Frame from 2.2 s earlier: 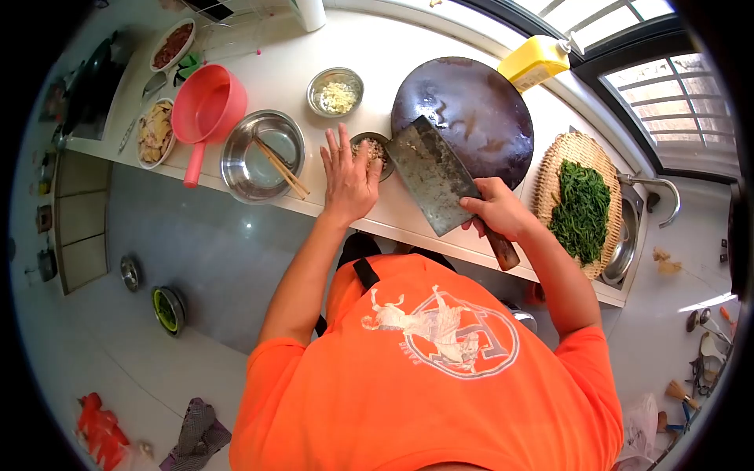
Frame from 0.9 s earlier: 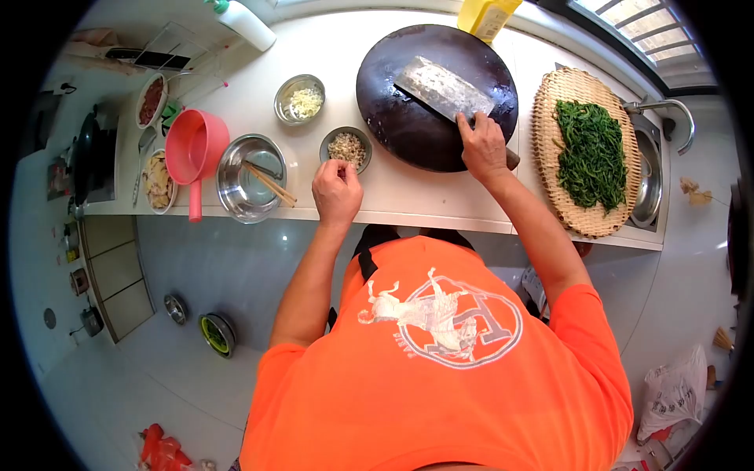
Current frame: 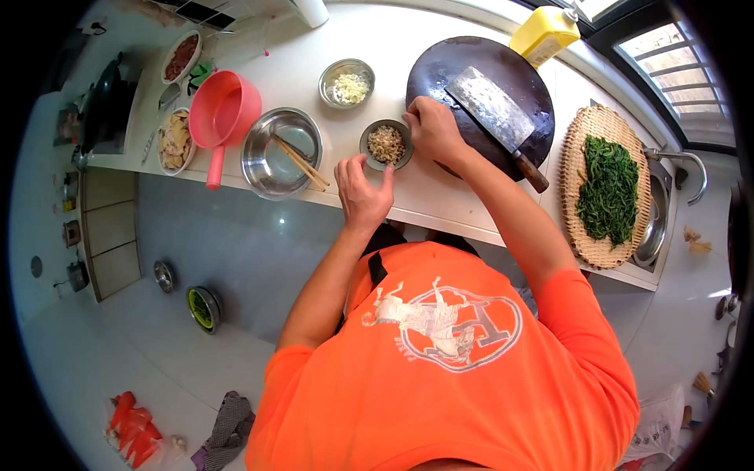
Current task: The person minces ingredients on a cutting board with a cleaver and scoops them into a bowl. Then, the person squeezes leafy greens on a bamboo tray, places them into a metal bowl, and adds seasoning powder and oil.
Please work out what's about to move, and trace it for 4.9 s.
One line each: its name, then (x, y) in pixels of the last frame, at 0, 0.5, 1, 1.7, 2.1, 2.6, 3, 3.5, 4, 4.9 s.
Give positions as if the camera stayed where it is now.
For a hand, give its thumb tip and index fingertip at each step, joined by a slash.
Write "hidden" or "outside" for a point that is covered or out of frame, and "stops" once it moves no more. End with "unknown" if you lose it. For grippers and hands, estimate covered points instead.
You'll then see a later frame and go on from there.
small ceramic bowl of minced food: (385, 145) (387, 145) (390, 144) (404, 156) (428, 182) (504, 275) (478, 271) (333, 157) (235, 160) (164, 162)
left hand: (388, 169)/(366, 158) (392, 160)/(365, 135) (406, 168)/(373, 118) (420, 181)/(386, 114) (445, 215)/(418, 107) (242, 380)/(313, 270) (245, 413)/(299, 291) (217, 184)/(221, 147) (175, 168)/(174, 152) (112, 178)/(124, 160)
right hand: (409, 116)/(414, 117) (460, 175)/(458, 171) (473, 215)/(476, 214) (457, 190)/(465, 188) (469, 172)/(454, 153) (564, 401)/(520, 213) (542, 308)/(489, 185) (349, 135)/(340, 142) (226, 149)/(230, 157) (157, 150)/(167, 159)

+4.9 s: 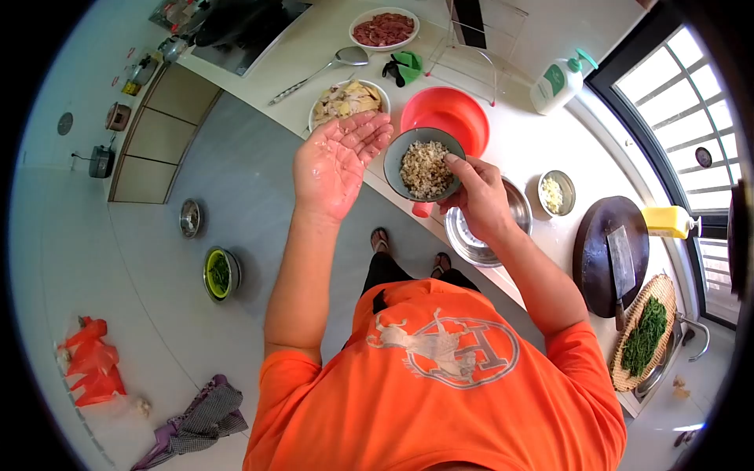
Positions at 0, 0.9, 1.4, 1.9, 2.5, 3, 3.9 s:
small ceramic bowl of minced food: (424, 165) (292, 61) (314, 55) (315, 55) (315, 55) (315, 55) hidden
left hand: (331, 118)/(369, 113) (208, 115)/(230, 107) (219, 158)/(239, 152) (233, 131)/(252, 125) (377, 172)/(400, 186) (546, 352)/(545, 373) (647, 403)/(640, 411)
right hand: (451, 155)/(437, 168) (298, 57)/(299, 64) (315, 55)/(319, 58) (312, 48)/(317, 55) (450, 263)/(438, 266) (536, 418)/(529, 415) (620, 434)/(617, 431)

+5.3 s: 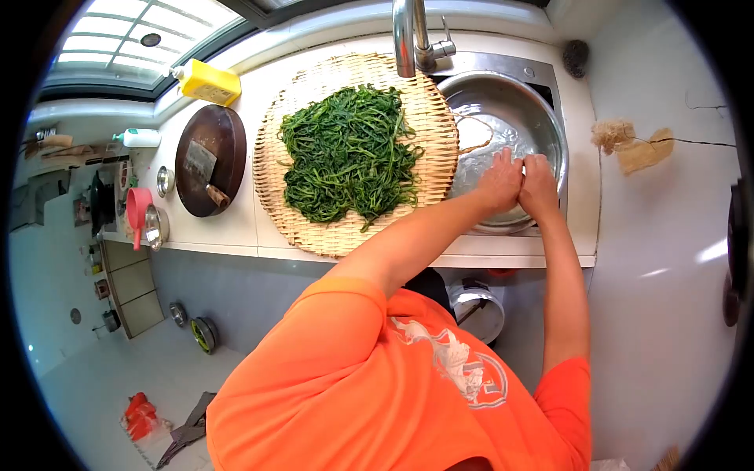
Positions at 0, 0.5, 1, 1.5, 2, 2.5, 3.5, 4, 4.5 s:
bunch of leafy greens: (349, 154) (349, 154) (349, 154) (349, 154) (349, 154) (349, 154) (320, 140) (338, 138) (326, 164)
left hand: (517, 187)/(515, 170) (524, 192)/(519, 191) (508, 198)/(502, 197) (515, 170)/(515, 180) (512, 212)/(509, 205) (480, 220)/(481, 212) (309, 174)/(302, 163) (316, 161)/(290, 118) (301, 183)/(288, 157)
right hand: (523, 172)/(526, 164) (527, 181)/(532, 176) (508, 185)/(512, 186) (516, 181)/(504, 169) (524, 176)/(522, 180) (495, 178)/(505, 172) (327, 162)/(333, 152) (368, 137)/(371, 89) (334, 166)/(329, 136)

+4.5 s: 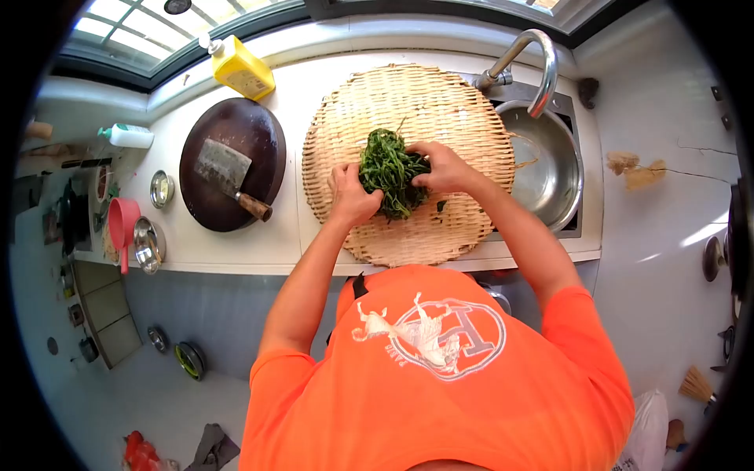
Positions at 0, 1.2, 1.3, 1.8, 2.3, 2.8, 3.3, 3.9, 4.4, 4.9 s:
bunch of leafy greens: (392, 174) (404, 166) (407, 167) (396, 158) (409, 170) (398, 164) (399, 172) (399, 173) (403, 176) (405, 182)
left hand: (377, 193)/(356, 164) (404, 185)/(385, 167) (394, 171)/(369, 161) (380, 147)/(389, 152) (387, 154)/(368, 155) (389, 151)/(395, 160) (390, 140)/(382, 153) (393, 166)/(372, 155) (397, 141)/(391, 158) (385, 170)/(366, 157)
right hand: (416, 177)/(409, 146) (422, 169)/(425, 149) (431, 144)/(441, 133) (395, 161)/(405, 164) (446, 157)/(455, 156) (402, 164)/(412, 162) (401, 158)/(420, 145) (417, 194)/(423, 158) (403, 151)/(402, 157) (421, 191)/(432, 152)

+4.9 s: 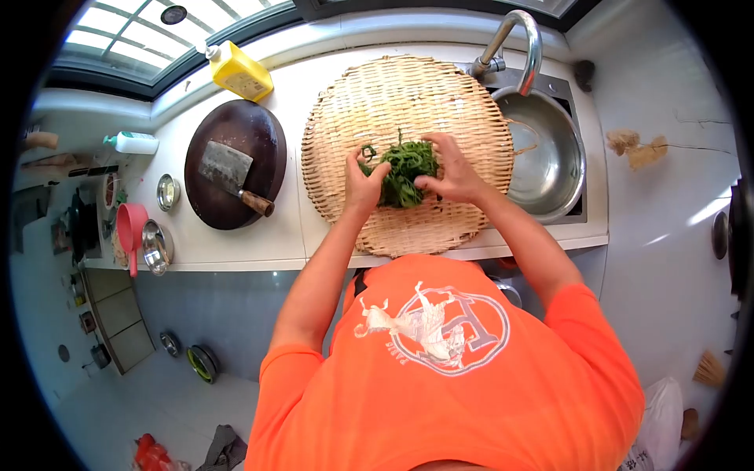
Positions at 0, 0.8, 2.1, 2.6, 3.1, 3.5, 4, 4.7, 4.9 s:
bunch of leafy greens: (404, 172) (402, 173) (404, 161) (406, 168) (402, 162) (407, 166) (397, 156) (401, 173) (399, 172)
left hand: (382, 160)/(363, 149) (383, 158)/(370, 151) (402, 141)/(391, 148) (383, 156)/(364, 147) (383, 143)/(388, 153) (386, 141)/(369, 146) (397, 156)/(382, 147) (384, 138)/(388, 151) (392, 171)/(370, 156)
right hand: (417, 178)/(426, 139) (416, 173)/(417, 142) (419, 179)/(414, 147) (418, 169)/(426, 129) (399, 159)/(409, 156) (432, 147)/(443, 158) (409, 166)/(415, 150) (393, 168)/(398, 154) (415, 192)/(410, 139)

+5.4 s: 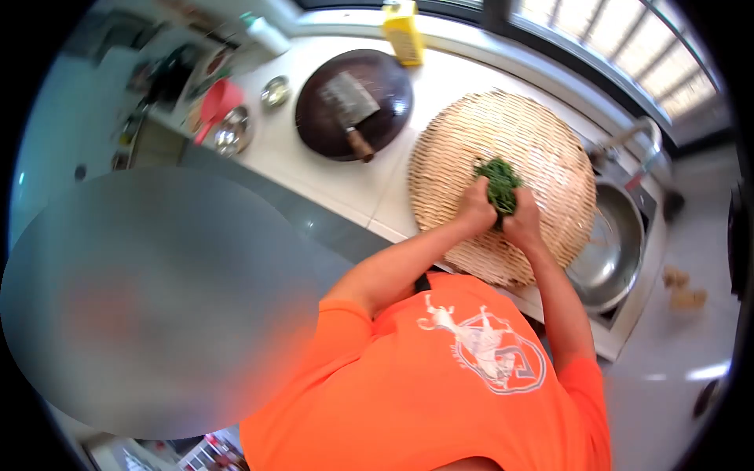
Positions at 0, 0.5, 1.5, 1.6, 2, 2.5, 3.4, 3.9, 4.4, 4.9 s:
large stainless steel bowl: (232, 132) (232, 132) (232, 132) (232, 132) (234, 131) (241, 134) (314, 201) (366, 215) (372, 207) (376, 207)
pair of wooden chopsticks: hidden hidden (230, 135) (230, 135) (239, 137) (247, 139) (311, 223) (363, 235) (364, 226) (367, 227)
left hand: (487, 201)/(488, 189) (495, 201)/(496, 196) (265, 145)/(265, 148) (242, 151)/(242, 153) (233, 156)/(233, 160) (237, 149)/(241, 155) (288, 233)/(290, 235) (336, 241)/(334, 251) (338, 231)/(337, 240) (339, 230)/(338, 239)
right hand: (506, 210)/(509, 192) (542, 207)/(544, 210) (521, 207)/(524, 210) (517, 200)/(520, 202) (493, 188)/(498, 190) (484, 191)/(490, 194) (484, 221)/(507, 170) (482, 215)/(490, 167) (502, 196)/(513, 169) (492, 186)/(510, 144)

